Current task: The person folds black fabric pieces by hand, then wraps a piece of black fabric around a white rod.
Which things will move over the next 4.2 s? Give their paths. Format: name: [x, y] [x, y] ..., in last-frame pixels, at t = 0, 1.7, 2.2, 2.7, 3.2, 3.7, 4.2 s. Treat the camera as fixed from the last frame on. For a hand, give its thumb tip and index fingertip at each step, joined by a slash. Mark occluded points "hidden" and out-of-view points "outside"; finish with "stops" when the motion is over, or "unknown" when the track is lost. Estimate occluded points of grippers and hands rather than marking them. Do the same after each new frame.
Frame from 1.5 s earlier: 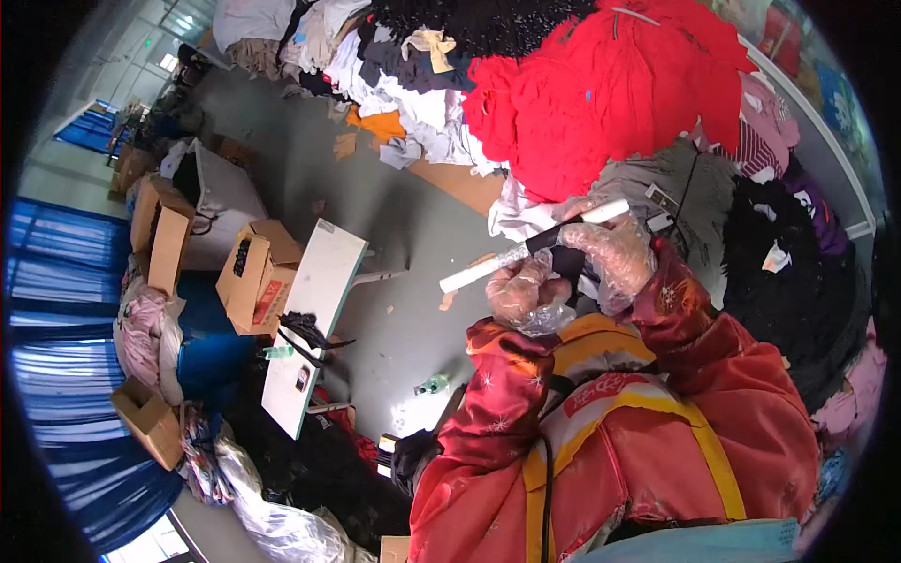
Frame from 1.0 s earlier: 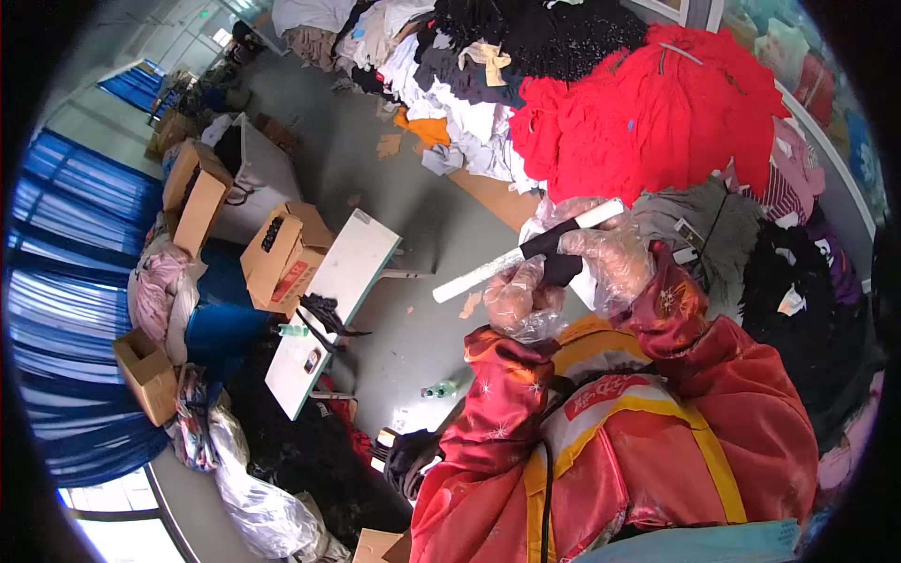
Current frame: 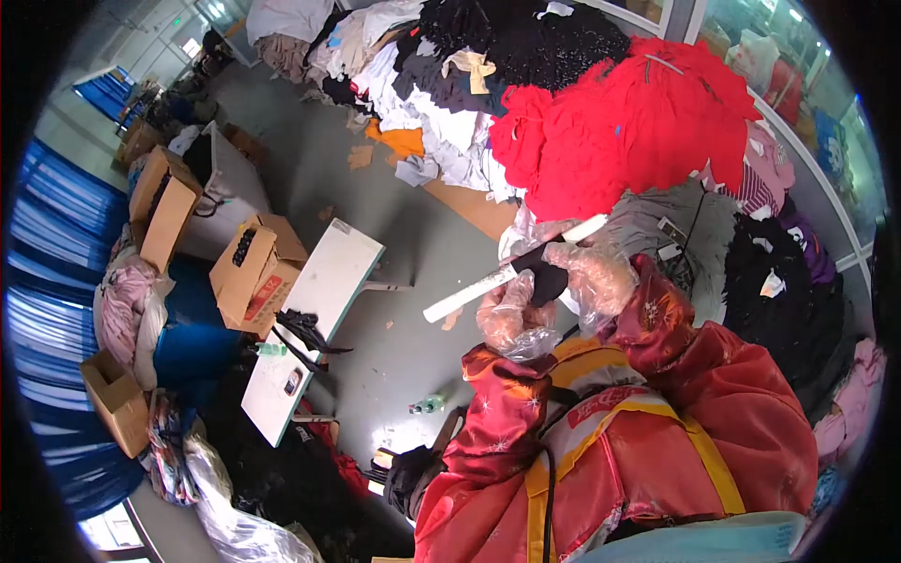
white rod: [515, 267] [499, 99] [390, 99] [372, 82] [352, 99] [327, 108] [321, 112]
black fabric piece: [541, 270] [514, 112] [400, 107] [393, 80] [366, 89] [342, 97] [333, 103]
left hand: [523, 276]/[515, 260] [495, 94]/[508, 95] [393, 100]/[409, 97] [387, 96]/[385, 96] [361, 92]/[358, 100] [331, 100]/[326, 108] [327, 106]/[327, 112]
right hand: [553, 253]/[551, 240] [515, 98]/[507, 93] [400, 88]/[399, 88] [383, 49]/[377, 57] [359, 73]/[356, 81] [350, 80]/[345, 84] [334, 96]/[331, 95]

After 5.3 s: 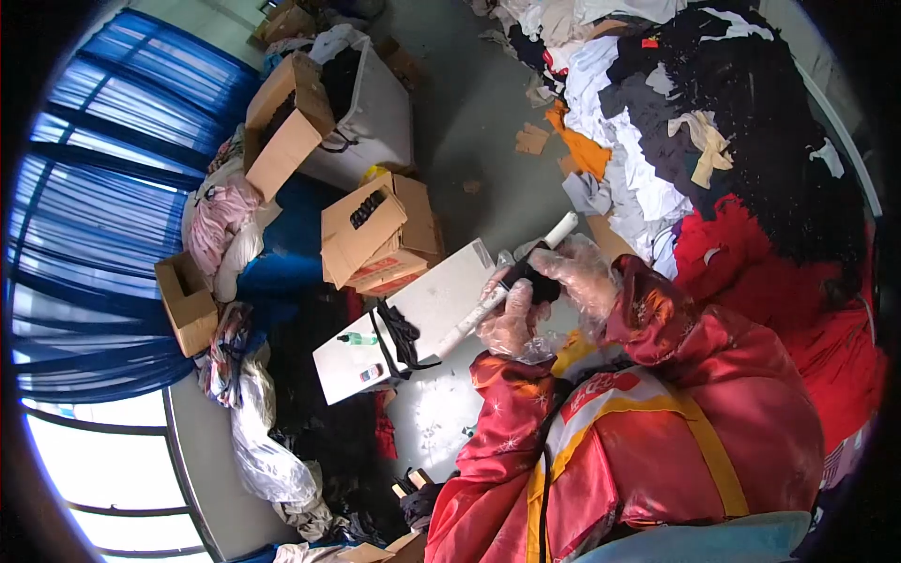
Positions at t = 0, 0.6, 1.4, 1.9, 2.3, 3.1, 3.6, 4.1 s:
white rod: [507, 286] [506, 286] [511, 287] [499, 289] [484, 298] [388, 415] [367, 417] [380, 406]
black fabric piece: [532, 276] [532, 280] [535, 283] [523, 285] [509, 284] [395, 399] [373, 403] [388, 393]
left hand: [519, 284]/[508, 267] [520, 286]/[517, 269] [508, 286]/[517, 276] [505, 287]/[506, 276] [489, 294]/[491, 282] [395, 407]/[392, 398] [377, 414]/[381, 401] [387, 401]/[388, 389]
right hand: [538, 252]/[527, 245] [538, 259]/[531, 250] [540, 261]/[533, 250] [532, 267]/[524, 255] [532, 262]/[521, 254] [381, 393]/[383, 388] [362, 405]/[362, 395] [375, 393]/[378, 384]

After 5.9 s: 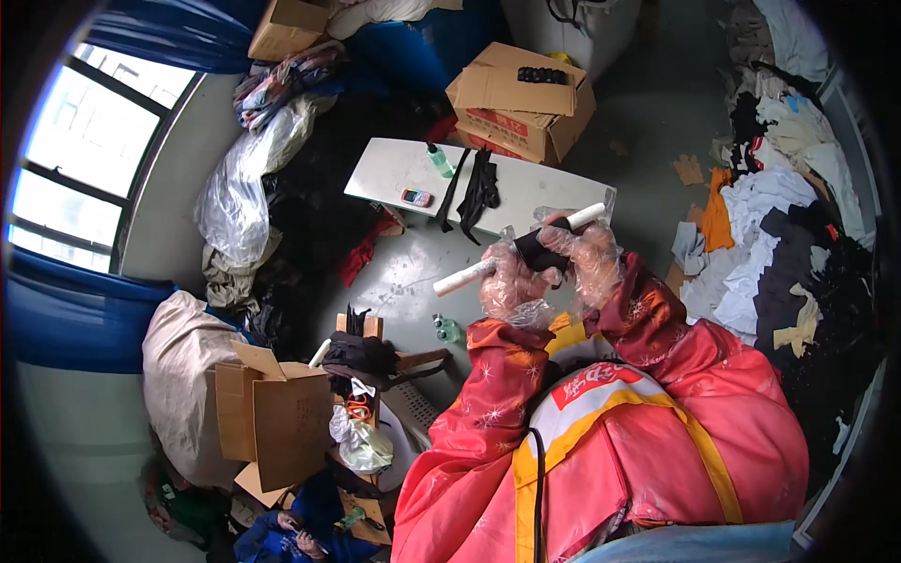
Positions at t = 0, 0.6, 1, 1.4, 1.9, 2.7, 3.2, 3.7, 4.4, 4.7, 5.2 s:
white rod: [520, 248] [518, 250] [514, 250] [514, 254] [521, 249] [508, 252] [511, 242] [512, 253] [516, 253] [527, 267] [531, 301]
black fabric piece: [541, 246] [540, 249] [536, 247] [534, 256] [537, 253] [529, 252] [534, 245] [534, 253] [547, 253] [558, 260] [549, 274]
left hand: [532, 257]/[513, 240] [523, 252]/[522, 237] [515, 248]/[517, 238] [501, 252]/[527, 247] [504, 244]/[535, 241] [501, 243]/[523, 242] [515, 242]/[528, 239] [507, 248]/[519, 243] [540, 259]/[536, 244] [537, 271]/[523, 238] [525, 275]/[519, 265]
right hand: [549, 232]/[549, 222] [557, 232]/[556, 221] [549, 233]/[544, 225] [553, 253]/[558, 229] [546, 243]/[546, 228] [548, 240]/[546, 219] [545, 237]/[540, 226] [543, 251]/[537, 235] [562, 242]/[548, 236] [582, 240]/[559, 241] [568, 238]/[555, 245]

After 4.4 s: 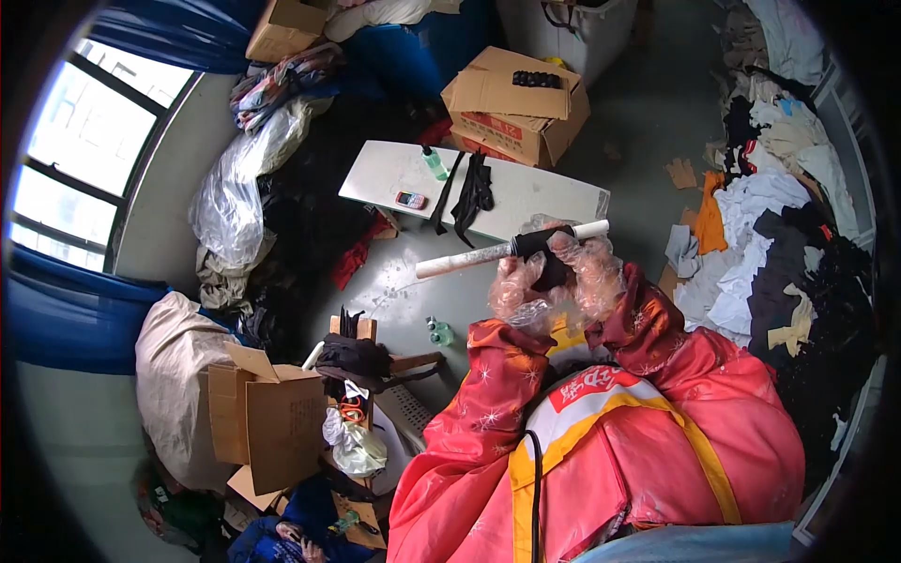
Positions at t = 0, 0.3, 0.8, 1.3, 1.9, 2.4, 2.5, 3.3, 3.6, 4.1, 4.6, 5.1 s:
white rod: [512, 249] [523, 263] [528, 296] [502, 300] [491, 287] [508, 266] [510, 264] [503, 257] [507, 255] [494, 258] [509, 260] [489, 262]
black fabric piece: [543, 249] [554, 256] [546, 269] [520, 269] [515, 269] [529, 256] [530, 255] [530, 255] [532, 255] [522, 253] [536, 255] [520, 255]
left hand: [537, 255]/[532, 240] [534, 267]/[520, 235] [522, 270]/[516, 260] [502, 281]/[495, 270] [486, 266]/[483, 255] [522, 264]/[510, 256] [525, 264]/[511, 256] [525, 260]/[518, 251] [520, 260]/[515, 257] [509, 259]/[497, 245] [526, 263]/[525, 257] [505, 262]/[498, 245]
right hand: [559, 236]/[544, 232] [579, 234]/[555, 237] [565, 233]/[552, 241] [535, 238]/[522, 248] [533, 233]/[523, 245] [555, 224]/[528, 232] [555, 224]/[532, 229] [545, 226]/[526, 233] [544, 228]/[533, 227] [558, 224]/[548, 224] [549, 240]/[538, 230] [551, 243]/[547, 230]

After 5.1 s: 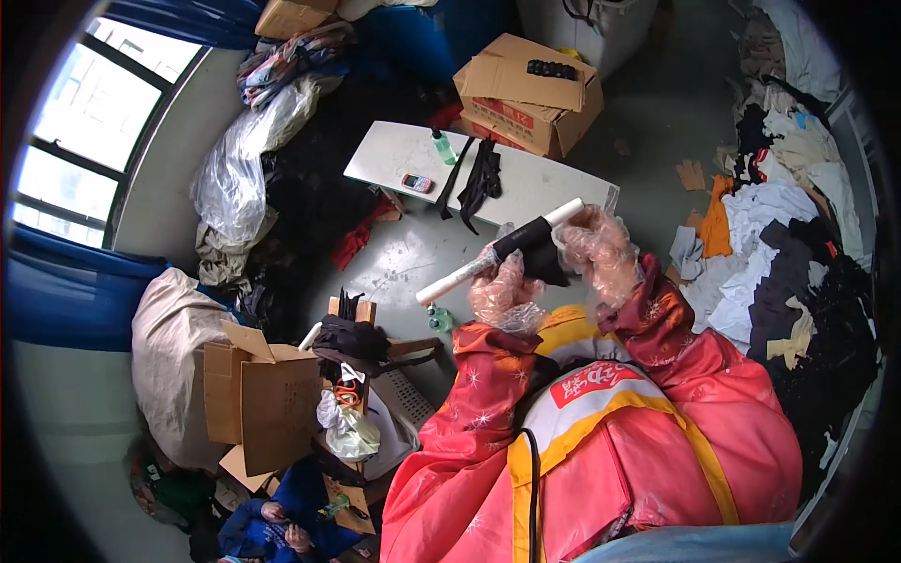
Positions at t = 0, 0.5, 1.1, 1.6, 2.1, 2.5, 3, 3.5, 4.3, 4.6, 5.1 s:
white rod: [500, 252] [517, 255] [516, 252] [511, 255] [518, 250] [518, 254] [523, 246] [520, 250] stops
left hand: [516, 253]/[510, 235] [535, 264]/[536, 247] [528, 256]/[523, 239] [520, 250]/[518, 240] [533, 257]/[528, 244] [528, 253]/[523, 240] [533, 255]/[527, 247] [531, 257]/[519, 237] [528, 257]/[522, 244] [529, 258]/[525, 254] [524, 258]/[525, 244]
right hand: [566, 237]/[562, 223] [558, 234]/[554, 217] [559, 234]/[550, 224] [561, 237]/[554, 224] [556, 239]/[554, 221] [559, 236]/[549, 230] [556, 238]/[559, 218] [555, 233]/[551, 225] stops

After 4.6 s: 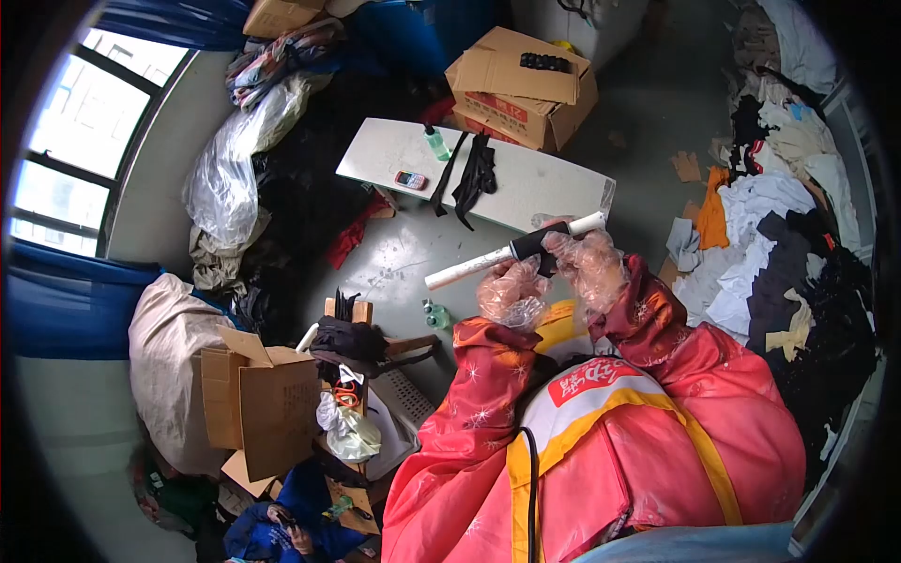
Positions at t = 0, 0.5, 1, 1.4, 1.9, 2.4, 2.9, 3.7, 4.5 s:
white rod: [515, 251] [519, 257] [525, 258] [566, 230] [617, 217] [654, 233] [722, 153] [556, 98] [529, 44]
black fabric piece: [539, 243] [545, 250] [550, 238] [586, 215] [618, 218] [765, 193] [713, 151] [601, 91] [557, 36]
left hand: [528, 259]/[524, 254] [524, 259]/[524, 245] [541, 268]/[520, 241] [482, 284]/[468, 276] [607, 255]/[600, 242] [657, 252]/[641, 255] [736, 182]/[730, 183] [591, 94]/[592, 105] [557, 37]/[554, 45]
right hand: [550, 240]/[547, 231] [553, 248]/[548, 227] [577, 239]/[531, 248] [585, 205]/[570, 211] [628, 204]/[607, 222] [773, 189]/[761, 186] [730, 180]/[722, 167] [626, 98]/[617, 100] [562, 29]/[557, 34]

